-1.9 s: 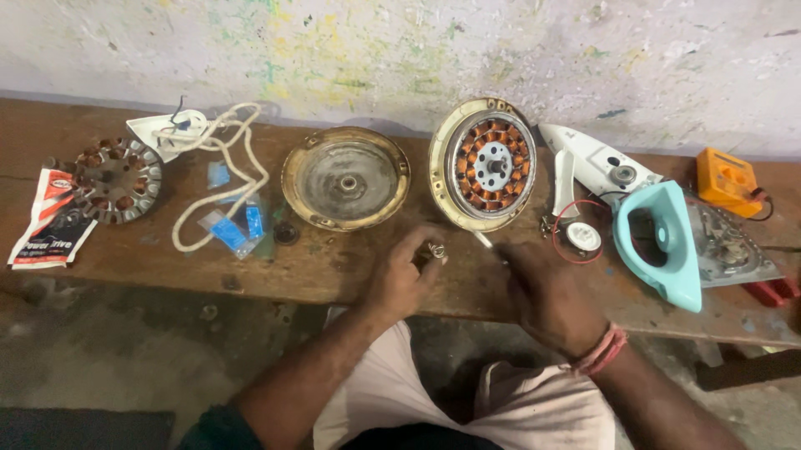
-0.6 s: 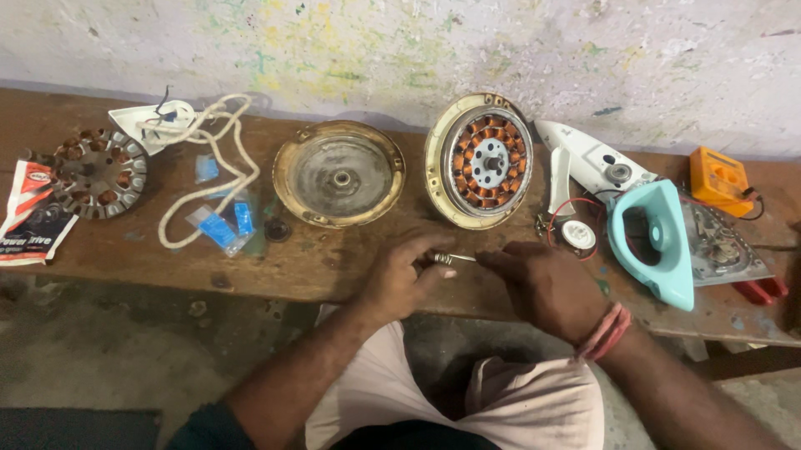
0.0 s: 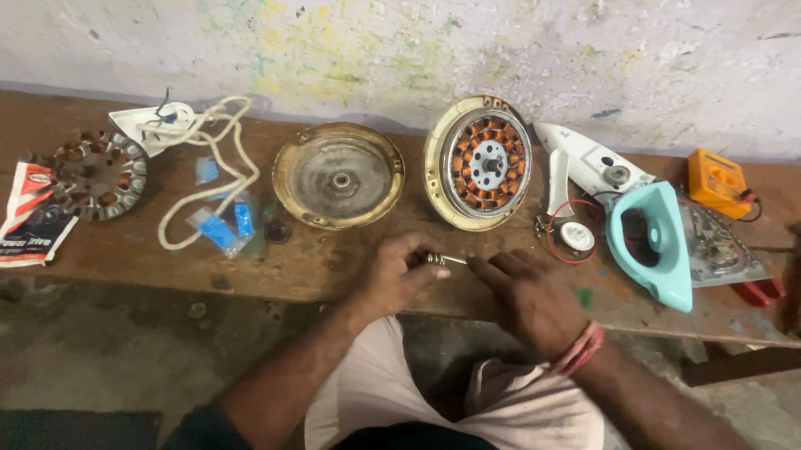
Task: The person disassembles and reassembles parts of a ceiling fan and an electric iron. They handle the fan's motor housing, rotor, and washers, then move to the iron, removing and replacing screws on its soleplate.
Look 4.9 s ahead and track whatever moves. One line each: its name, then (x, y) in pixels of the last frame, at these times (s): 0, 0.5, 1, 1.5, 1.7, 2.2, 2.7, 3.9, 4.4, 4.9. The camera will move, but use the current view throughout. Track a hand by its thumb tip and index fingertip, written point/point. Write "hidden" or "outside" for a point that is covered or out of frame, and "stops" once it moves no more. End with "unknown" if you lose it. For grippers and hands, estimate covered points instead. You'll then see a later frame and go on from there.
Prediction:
green-handled screwdriver: (464, 262) (465, 261) (470, 258) (472, 261) (499, 268) stops
small metal coil spring: (431, 257) (426, 251) hidden hidden hidden hidden (356, 248) (306, 255) stops
small metal coil spring: (441, 260) (446, 230) (445, 236) hidden hidden hidden hidden (523, 157) (506, 158) (491, 159)
left hand: (448, 275)/(446, 256) (441, 258)/(438, 244) (411, 234)/(424, 234) (369, 223)/(359, 213) (324, 261)/(309, 244) (338, 251)/(325, 217) (349, 260)/(364, 242) (454, 152)/(436, 113) (436, 146)/(429, 118) (436, 144)/(430, 125)
right hand: (496, 294)/(474, 258) (466, 270)/(460, 258) (481, 272)/(465, 246) (491, 279)/(479, 256) (490, 285)/(478, 264) (509, 223)/(511, 200) (510, 161)/(511, 158) (517, 166)/(524, 150) (495, 170)/(494, 153) (498, 169)/(499, 153)

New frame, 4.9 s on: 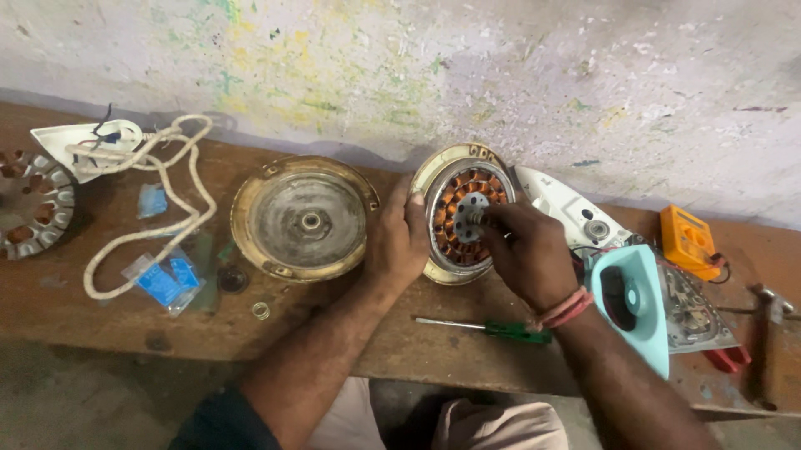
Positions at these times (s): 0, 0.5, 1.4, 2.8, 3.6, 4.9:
cream fan motor cover: (305, 219) (305, 219) (305, 219) (305, 219) (305, 219) (327, 172)
left hand: (418, 195)/(412, 171) (417, 198)/(417, 185) (411, 201)/(408, 184) (304, 236)/(320, 224) (300, 231)/(325, 227) (321, 189)/(302, 177)
right hand: (484, 228)/(486, 211) (478, 229)/(476, 222) (472, 232)/(473, 224) (506, 333)/(507, 325) (509, 332)/(510, 327) (520, 331)/(526, 321)

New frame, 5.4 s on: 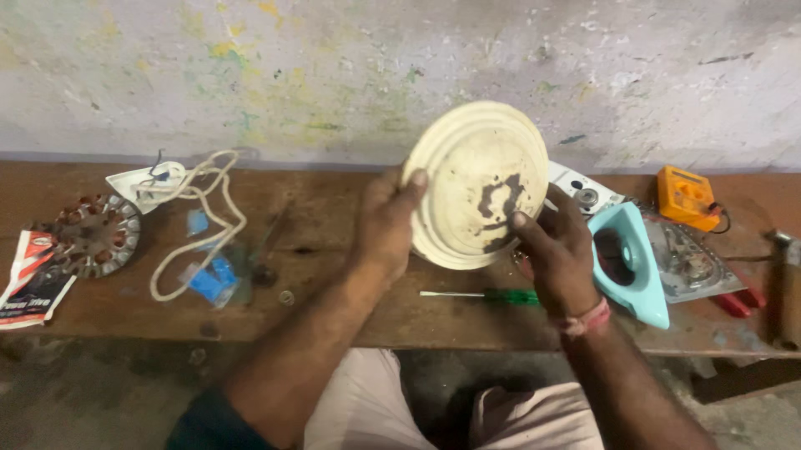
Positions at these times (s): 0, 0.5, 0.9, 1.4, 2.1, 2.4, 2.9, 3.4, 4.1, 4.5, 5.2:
cream fan motor cover: (476, 185) (456, 203) (453, 206) (448, 204) (432, 208) stops
left hand: (425, 170)/(436, 157) (422, 208)/(401, 209) (422, 213)/(398, 214) (411, 212)/(391, 211) (370, 209)/(366, 202) (377, 184)/(372, 168) (389, 179)/(371, 165) (400, 182)/(373, 163) (402, 183)/(386, 182) (401, 184)/(384, 178) (398, 196)/(370, 171)
right hand: (519, 215)/(524, 175) (491, 213)/(497, 180) (487, 213)/(495, 183) (479, 212)/(496, 182) (458, 218)/(489, 178) (457, 212)/(488, 172) (457, 201)/(489, 168) (455, 206)/(481, 172) (458, 209)/(473, 188) (457, 209)/(473, 187) (461, 200)/(484, 169)

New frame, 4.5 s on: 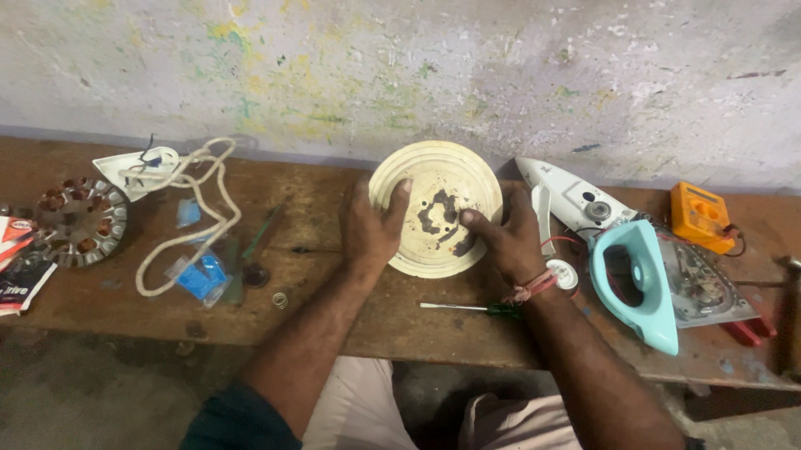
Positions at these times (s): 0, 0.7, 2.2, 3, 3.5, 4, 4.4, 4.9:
cream fan motor cover: (436, 209) (436, 211) (429, 210) (293, 164) (276, 188) (263, 191) (257, 197) (257, 197)
left hand: (406, 184)/(387, 176) (401, 196)/(373, 168) (407, 207)/(365, 175) (276, 174)/(259, 150) (291, 220)/(283, 214) (282, 232)/(278, 222) (327, 229)/(317, 204) (430, 221)/(438, 199)
right hand: (464, 214)/(481, 191) (468, 205)/(495, 173) (474, 225)/(485, 190) (482, 217)/(483, 192) (492, 212)/(489, 200) (490, 211)/(486, 199) (492, 210)/(487, 199) (493, 212)/(495, 202)

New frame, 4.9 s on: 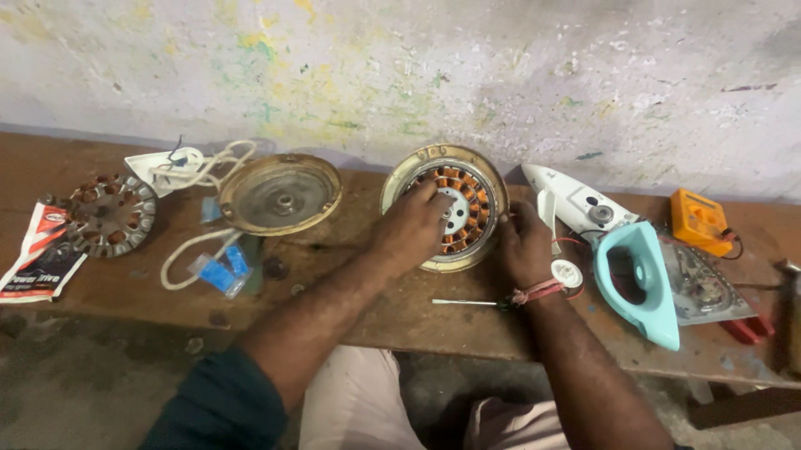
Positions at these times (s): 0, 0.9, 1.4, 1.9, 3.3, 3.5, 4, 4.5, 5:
small metal coil spring: (447, 211) (427, 201) (336, 280) hidden (335, 275) stops
left hand: (444, 221)/(452, 199) (432, 214)/(426, 195) (325, 285)/(348, 265) (338, 312)/(355, 299) (451, 221)/(438, 209) (441, 221)/(447, 205) (460, 221)/(439, 208) (379, 202)/(366, 179) (289, 197)/(284, 197)

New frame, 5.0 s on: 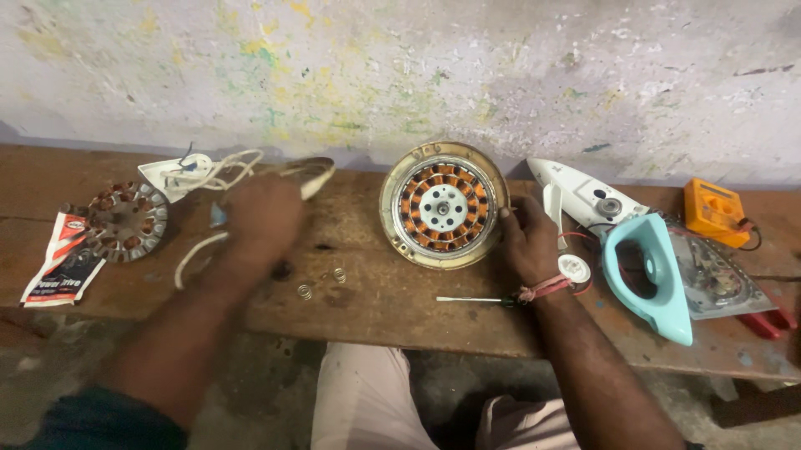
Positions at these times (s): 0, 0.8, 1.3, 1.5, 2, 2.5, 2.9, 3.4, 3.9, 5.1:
cream fan motor cover: (285, 184) (424, 163) (434, 202) (435, 206) (437, 207) stops
fan motor housing with copper windings: (444, 204) (439, 250) hidden hidden hidden hidden hidden hidden hidden hidden
left hand: (293, 200)/(288, 200) (343, 146)/(358, 137) (395, 185)/(386, 170) (396, 187)/(388, 173) (399, 190)/(392, 178) (402, 189)/(393, 175) (409, 190)/(386, 172) (406, 189)/(386, 170) (414, 192)/(381, 170) (424, 210)/(394, 174)
right hand: (504, 211)/(506, 203) (467, 202)/(484, 161) (457, 211)/(497, 178) (457, 218)/(500, 185) (462, 220)/(507, 187) (463, 219)/(507, 190) (468, 219)/(492, 206) (462, 218)/(488, 203) (468, 220)/(505, 199) (455, 226)/(520, 185)

